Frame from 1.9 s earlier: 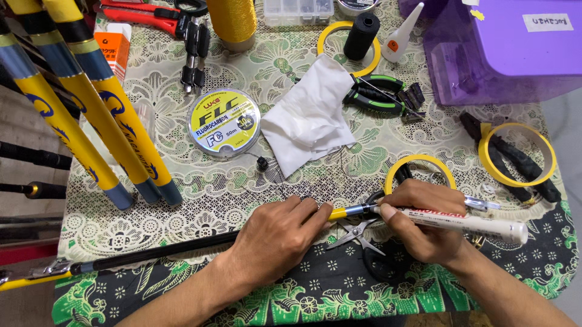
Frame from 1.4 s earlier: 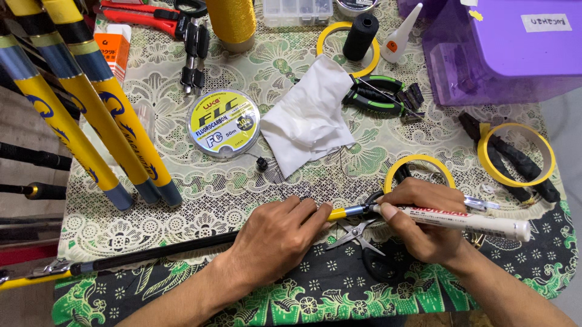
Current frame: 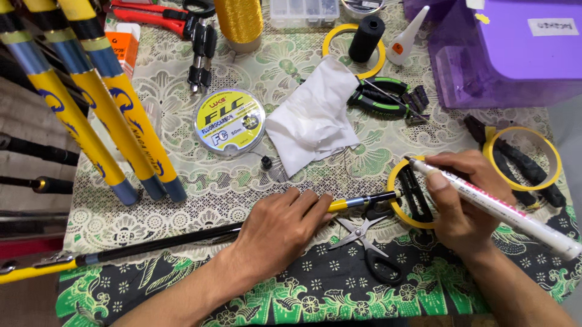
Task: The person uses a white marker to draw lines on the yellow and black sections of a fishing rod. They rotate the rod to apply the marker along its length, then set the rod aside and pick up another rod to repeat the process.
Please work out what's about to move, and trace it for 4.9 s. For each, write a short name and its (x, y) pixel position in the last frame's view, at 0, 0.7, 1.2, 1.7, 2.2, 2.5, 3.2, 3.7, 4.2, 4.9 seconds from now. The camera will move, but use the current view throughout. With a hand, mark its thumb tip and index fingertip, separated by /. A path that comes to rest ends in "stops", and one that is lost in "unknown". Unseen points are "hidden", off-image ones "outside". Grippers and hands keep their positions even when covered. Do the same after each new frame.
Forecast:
white Snowman marker: (493, 206) (474, 203) (469, 197) (460, 198) (451, 199) (446, 200) stops
right hand: (436, 173)/(433, 162) (417, 178)/(413, 165) (394, 196)/(385, 185) (394, 195)/(385, 189) (384, 193)/(380, 190) (380, 191)/(379, 192) (377, 192)/(376, 193) (379, 192)/(376, 193) stops

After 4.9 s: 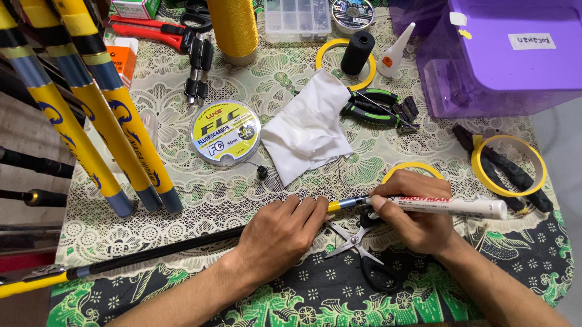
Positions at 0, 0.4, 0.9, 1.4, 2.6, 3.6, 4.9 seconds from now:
yellow and black fishing rod: (195, 242) (194, 242) (194, 244) (194, 245) (194, 245) (192, 243) (184, 233)
white Snowman marker: (436, 205) (438, 205) (435, 207) (433, 207) (433, 205) (435, 200) (429, 193)
left hand: (329, 214)/(321, 202) (327, 213)/(321, 202) (327, 215)/(317, 205) (329, 216)/(317, 207) (327, 216)/(317, 205) (327, 219)/(320, 202) (315, 202)/(319, 192)
right hand: (375, 196)/(374, 201) (376, 198)/(375, 201) (374, 198)/(371, 200) (371, 199)/(369, 201) (373, 196)/(373, 200) (375, 195)/(372, 197) (373, 189)/(367, 188)

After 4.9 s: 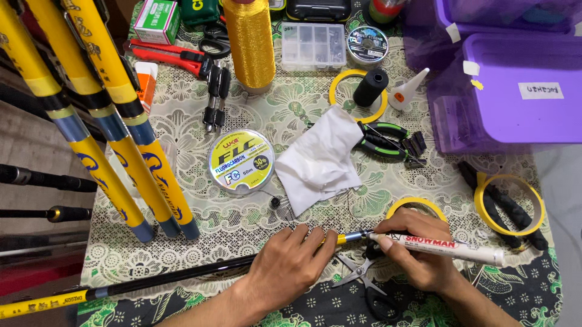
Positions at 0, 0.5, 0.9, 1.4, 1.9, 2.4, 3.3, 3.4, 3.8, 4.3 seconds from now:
white Snowman marker: (435, 247) (437, 244) (437, 248) (433, 248) (431, 249) (430, 252) (428, 257) stops
left hand: (327, 242)/(331, 232) (320, 239)/(329, 226) (322, 241)/(331, 228) (326, 244)/(328, 229) (329, 246)/(329, 229) (332, 246)/(329, 230) (333, 253)/(327, 238) stops

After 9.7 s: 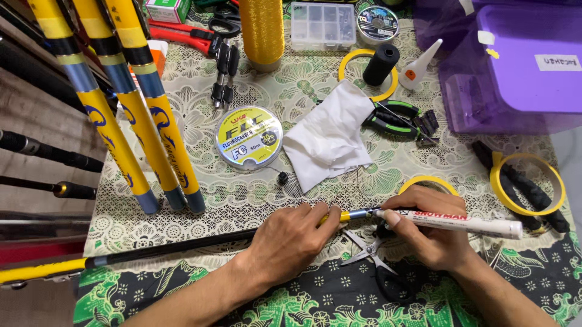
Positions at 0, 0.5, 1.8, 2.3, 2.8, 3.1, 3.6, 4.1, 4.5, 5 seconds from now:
left hand: (327, 222)/(335, 210) (328, 223)/(335, 211) (341, 224)/(337, 209) stops

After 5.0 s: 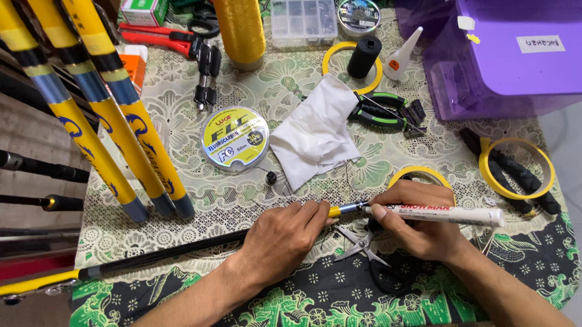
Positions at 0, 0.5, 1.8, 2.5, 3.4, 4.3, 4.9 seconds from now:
yellow and black fishing rod: (204, 243) (202, 244) (206, 244) (201, 244) (202, 245) (197, 253) (193, 261)
white Snowman marker: (434, 213) (435, 212) (439, 212) (436, 212) (478, 209) (449, 214) (434, 224)
left hand: (330, 220)/(323, 210) (331, 221)/(322, 212) (329, 221)/(329, 204) (331, 221)/(325, 211) (326, 222)/(326, 206) (314, 229)/(319, 214) (291, 240)/(311, 226)
right hand: (375, 206)/(373, 208) (377, 204)/(373, 204) (378, 207)/(375, 206) (379, 204)/(376, 205) (427, 178)/(419, 155) (409, 210)/(397, 192) (393, 217)/(384, 204)

